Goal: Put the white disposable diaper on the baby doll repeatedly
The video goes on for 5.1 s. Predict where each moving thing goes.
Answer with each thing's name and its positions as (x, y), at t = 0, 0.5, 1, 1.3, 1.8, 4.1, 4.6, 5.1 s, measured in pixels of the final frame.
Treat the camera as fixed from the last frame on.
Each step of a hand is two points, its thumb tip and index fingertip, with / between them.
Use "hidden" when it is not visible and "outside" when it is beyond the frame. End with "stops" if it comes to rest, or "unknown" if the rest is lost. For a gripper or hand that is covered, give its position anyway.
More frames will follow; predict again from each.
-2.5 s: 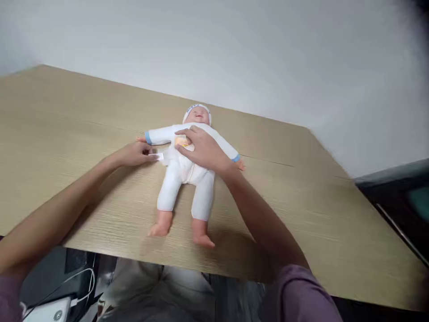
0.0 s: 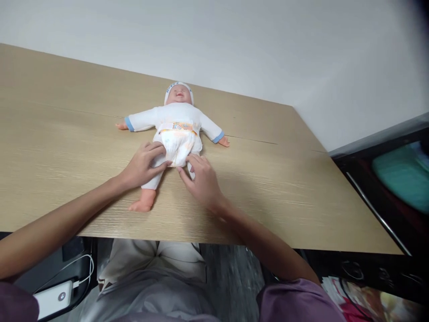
baby doll in white outfit: (177, 134) (177, 134) (177, 134) (177, 134) (177, 137) (166, 305) (164, 306) (162, 298)
white disposable diaper: (178, 146) (177, 149) (176, 150) (176, 150) (178, 148) (185, 310) (181, 309) (179, 301)
left hand: (172, 163)/(163, 163) (169, 162)/(151, 151) (168, 157)/(161, 152) (166, 153)/(153, 146) (154, 134)/(146, 119) (65, 258)/(48, 283) unknown
right hand: (180, 167)/(181, 168) (185, 160)/(194, 161) (181, 164)/(185, 168) (184, 163)/(189, 164) (211, 146)/(214, 139) (193, 275)/(184, 270) (181, 279)/(176, 280) (184, 273)/(178, 275)

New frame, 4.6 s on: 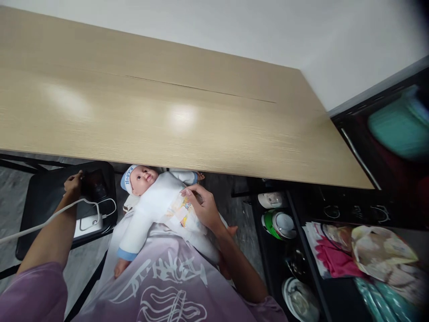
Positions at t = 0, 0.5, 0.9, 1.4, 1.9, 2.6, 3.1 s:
white disposable diaper: (186, 215) (185, 212) (186, 212) (188, 212) (191, 211) (191, 215) (206, 232)
right hand: (187, 190)/(183, 195) (189, 188)/(184, 194) (190, 188)/(185, 194) (196, 187)/(193, 187) (193, 188)/(193, 190) (184, 198)/(176, 196) (206, 224)/(213, 232)

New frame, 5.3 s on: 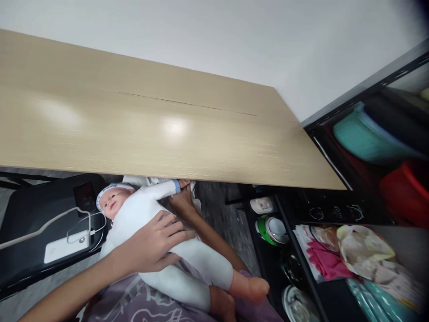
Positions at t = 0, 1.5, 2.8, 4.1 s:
baby doll in white outfit: (154, 241) (157, 240) (173, 256) (173, 128)
left hand: (182, 252)/(195, 236) (185, 251)/(198, 237) (115, 253)/(112, 229) (149, 116)/(137, 112)

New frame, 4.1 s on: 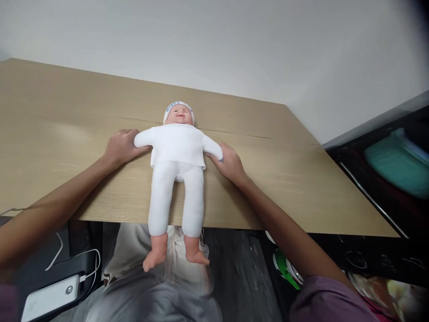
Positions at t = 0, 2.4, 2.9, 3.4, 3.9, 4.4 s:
baby doll in white outfit: (178, 159) (176, 132) stops
white disposable diaper: (184, 259) (183, 251) (190, 314) (178, 272) (178, 298) (177, 277)
right hand: (207, 153)/(212, 149) (193, 240)/(197, 232) unknown

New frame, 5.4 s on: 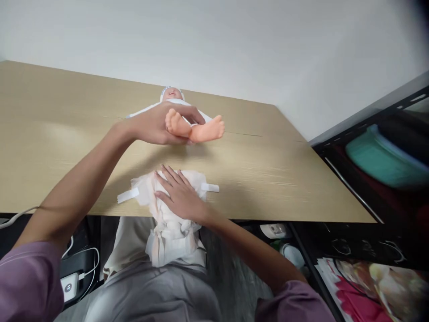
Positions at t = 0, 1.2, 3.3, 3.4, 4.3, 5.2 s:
baby doll in white outfit: (173, 115) (168, 122) (168, 126) stops
white disposable diaper: (173, 210) hidden (172, 132) (173, 135) (169, 143) (168, 139)
left hand: (191, 144)/(202, 129) (180, 147)/(194, 138) (165, 111)/(156, 116) (165, 113)/(157, 120) (192, 140)/(190, 127) (189, 137)/(191, 117)

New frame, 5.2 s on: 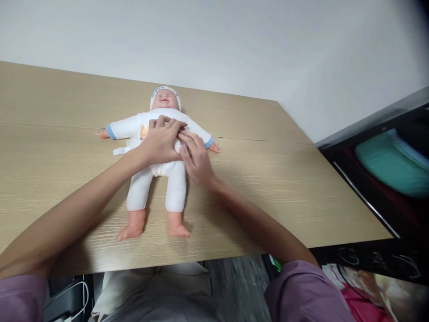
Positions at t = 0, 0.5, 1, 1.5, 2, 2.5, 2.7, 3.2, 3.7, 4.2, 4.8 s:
left hand: (186, 153)/(187, 128) (146, 134)/(140, 135) (135, 146)/(125, 147) (127, 131)/(120, 139) (147, 116)/(145, 127) (151, 129)/(145, 132) (140, 124)/(136, 125) (157, 185)/(151, 181) (159, 174)/(150, 176) (157, 173)/(152, 172) (156, 173)/(149, 170)
right hand: (183, 146)/(175, 136) (186, 144)/(174, 135) (140, 140)/(140, 133) (140, 143)/(139, 119) (142, 131)/(142, 117) (153, 129)/(147, 116) (160, 123)/(150, 119) (173, 183)/(174, 185) (168, 180)/(168, 179) (166, 186)/(164, 177) (167, 179)/(174, 171)

